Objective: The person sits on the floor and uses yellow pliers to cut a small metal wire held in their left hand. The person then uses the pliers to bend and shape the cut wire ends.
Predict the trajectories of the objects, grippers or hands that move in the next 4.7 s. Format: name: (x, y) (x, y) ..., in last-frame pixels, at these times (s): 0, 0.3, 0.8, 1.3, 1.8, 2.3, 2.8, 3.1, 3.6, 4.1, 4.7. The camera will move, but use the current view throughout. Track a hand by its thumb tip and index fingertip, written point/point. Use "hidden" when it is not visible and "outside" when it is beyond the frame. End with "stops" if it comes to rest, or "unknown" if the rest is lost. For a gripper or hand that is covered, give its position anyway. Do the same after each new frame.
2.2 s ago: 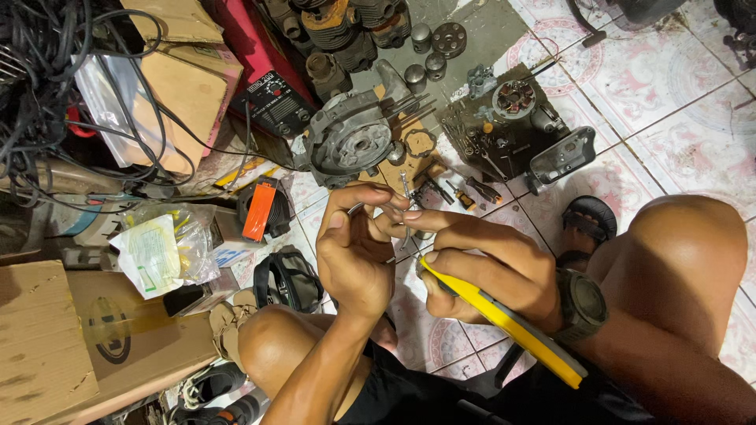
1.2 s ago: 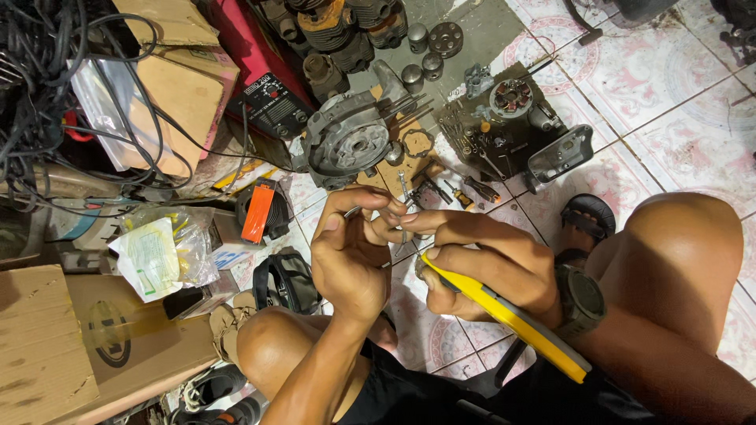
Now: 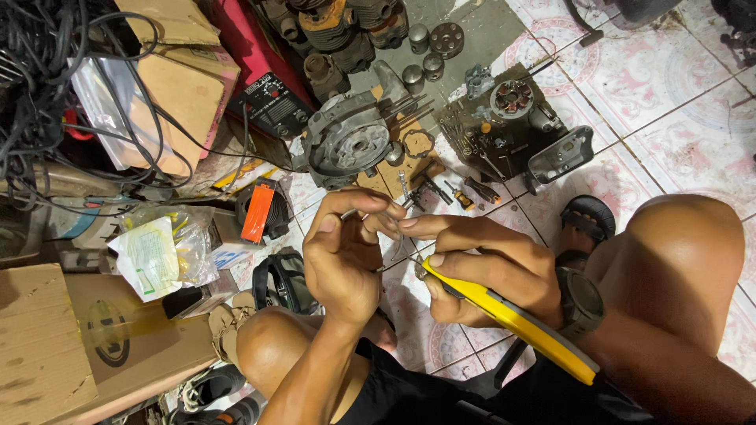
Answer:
yellow utility knife: (513, 318) (507, 316) (504, 321) (499, 325) (499, 324) (500, 324) (498, 324) (496, 325) (495, 326) (524, 315) (521, 304)
right hand: (428, 279)/(428, 263) (424, 273)/(422, 261) (428, 290)/(432, 259) (432, 291)/(433, 270) (427, 297)/(431, 264) (426, 299)/(432, 262) (426, 301)/(432, 263) (422, 303)/(429, 267) (422, 298)/(430, 270) (442, 285)/(448, 254) (441, 290)/(438, 247)

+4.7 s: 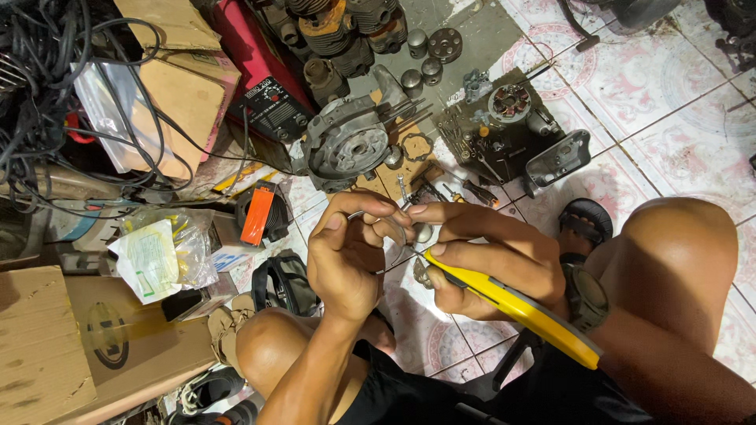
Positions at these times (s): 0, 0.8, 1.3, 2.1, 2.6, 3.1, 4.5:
yellow utility knife: (515, 305) (503, 318) (502, 313) (494, 324) (493, 326) (488, 334) (519, 303)
left hand: (342, 220)/(387, 214) (343, 218)/(389, 216) (343, 218)/(391, 215) (345, 217)/(392, 214) (343, 218)/(389, 214) (342, 218)/(389, 213) (353, 219)/(399, 226)
right hand: (437, 291)/(434, 248) (426, 290)/(428, 260) (424, 280)/(428, 257) (417, 292)/(423, 270) (420, 313)/(421, 274) (411, 304)/(412, 282) (443, 297)/(434, 247)

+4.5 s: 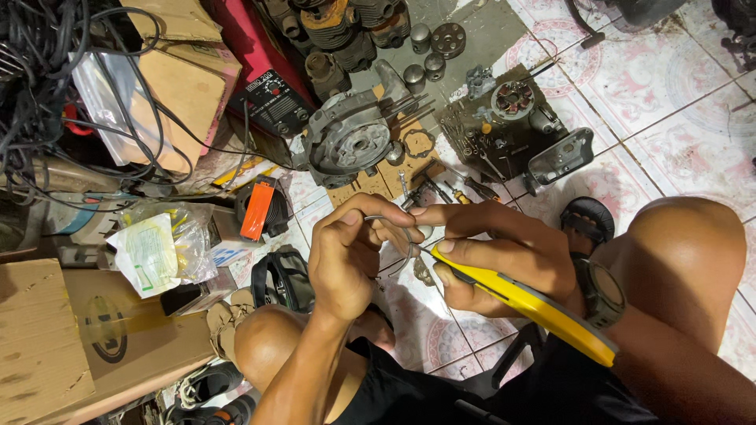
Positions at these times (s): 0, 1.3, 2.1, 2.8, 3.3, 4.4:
yellow utility knife: (528, 302) (525, 309) (519, 315) (516, 318) stops
right hand: (449, 296)/(441, 244) (435, 278)/(444, 260) (431, 282)/(439, 263) (432, 287)/(439, 271) stops

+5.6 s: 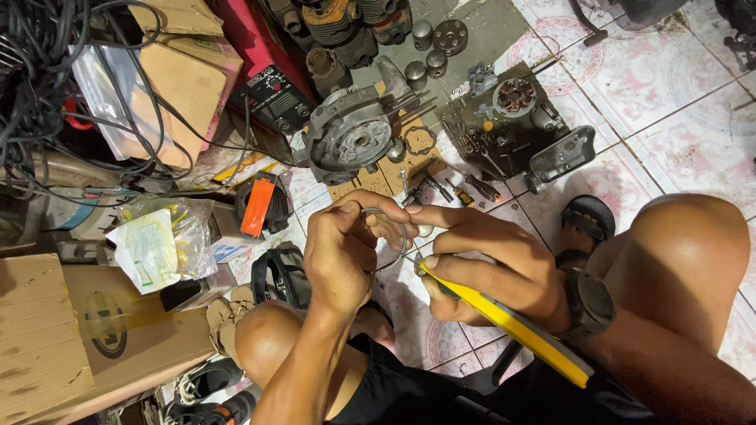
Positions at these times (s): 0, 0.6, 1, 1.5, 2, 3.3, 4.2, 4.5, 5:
yellow utility knife: (508, 319) (503, 322) (506, 322) (536, 298) (551, 274) (525, 234) (554, 263) (552, 269) (536, 290)
thin metal wire ring: (377, 240) (377, 238) (378, 238) (374, 223) (366, 200) (393, 218) (377, 216) (381, 218) (383, 225)
left hand: (355, 209)/(403, 218) (354, 208)/(401, 216) (354, 208)/(403, 214) (346, 200)/(393, 194) (331, 197)/(376, 167) (348, 203)/(396, 181) (332, 197)/(391, 178) (336, 194)/(390, 186) (342, 198)/(393, 198)
right hand: (430, 287)/(437, 266) (429, 292)/(435, 268) (432, 288)/(438, 266) (450, 267)/(450, 241) (451, 239)/(463, 217) (433, 204)/(429, 198) (461, 231)/(458, 207) (447, 245)/(455, 219) (438, 265)/(436, 242)

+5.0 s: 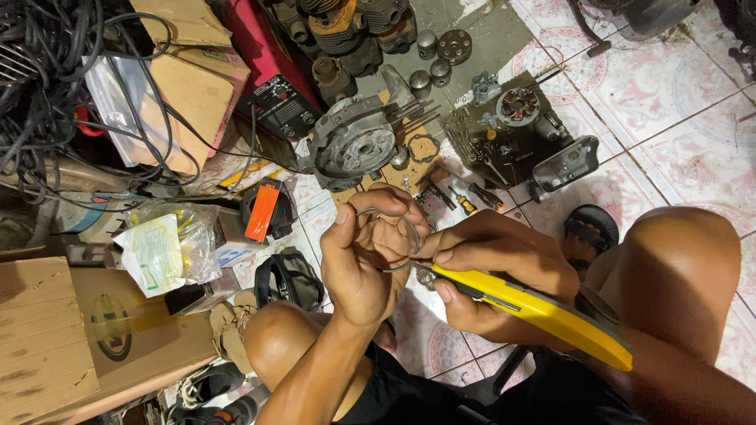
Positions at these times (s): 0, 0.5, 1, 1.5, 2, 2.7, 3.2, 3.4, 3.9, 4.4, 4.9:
yellow utility knife: (535, 308) (536, 305) (534, 303) (532, 293) (534, 293) (524, 292) (535, 284) (532, 287) (528, 289) (533, 275) (530, 289)
right hand: (439, 281)/(437, 258) (439, 279)/(438, 256) (436, 277)/(434, 256) (433, 275)/(432, 254) (433, 277)/(430, 252) (427, 271)/(429, 248) (435, 268)/(439, 245) (433, 270)/(436, 244) stops

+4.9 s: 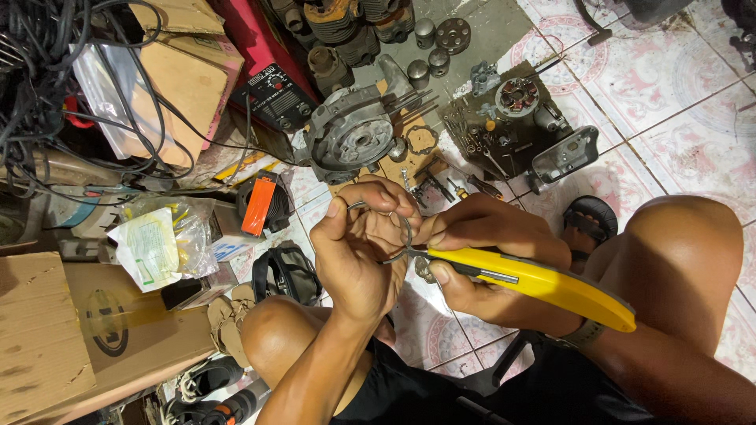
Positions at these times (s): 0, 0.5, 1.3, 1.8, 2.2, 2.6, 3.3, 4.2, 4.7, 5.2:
yellow utility knife: (535, 279) (539, 267) (528, 279) (535, 278) (530, 283) (547, 258) (566, 254) (603, 214) (609, 262) (570, 252)
thin metal wire ring: (379, 231) (379, 232) (380, 230) (380, 232) (380, 230) (380, 233) (377, 212) (436, 221) (439, 225) (432, 220)
left hand: (340, 204)/(387, 210) (339, 203)/(387, 212) (342, 202)/(389, 210) (339, 205)/(386, 211) (341, 202)/(386, 208) (338, 204)/(386, 209) (338, 197)/(375, 168) (414, 201)/(402, 162) (416, 208)/(425, 199) (421, 216)/(425, 210)
right hand: (431, 264)/(432, 241) (436, 262)/(446, 234) (426, 261)/(428, 237) (434, 266)/(433, 238) (430, 264)/(430, 241) (446, 254)/(450, 228) (462, 242)/(467, 220) (497, 205)/(501, 185) (491, 226)/(507, 201) (463, 217)/(485, 194)

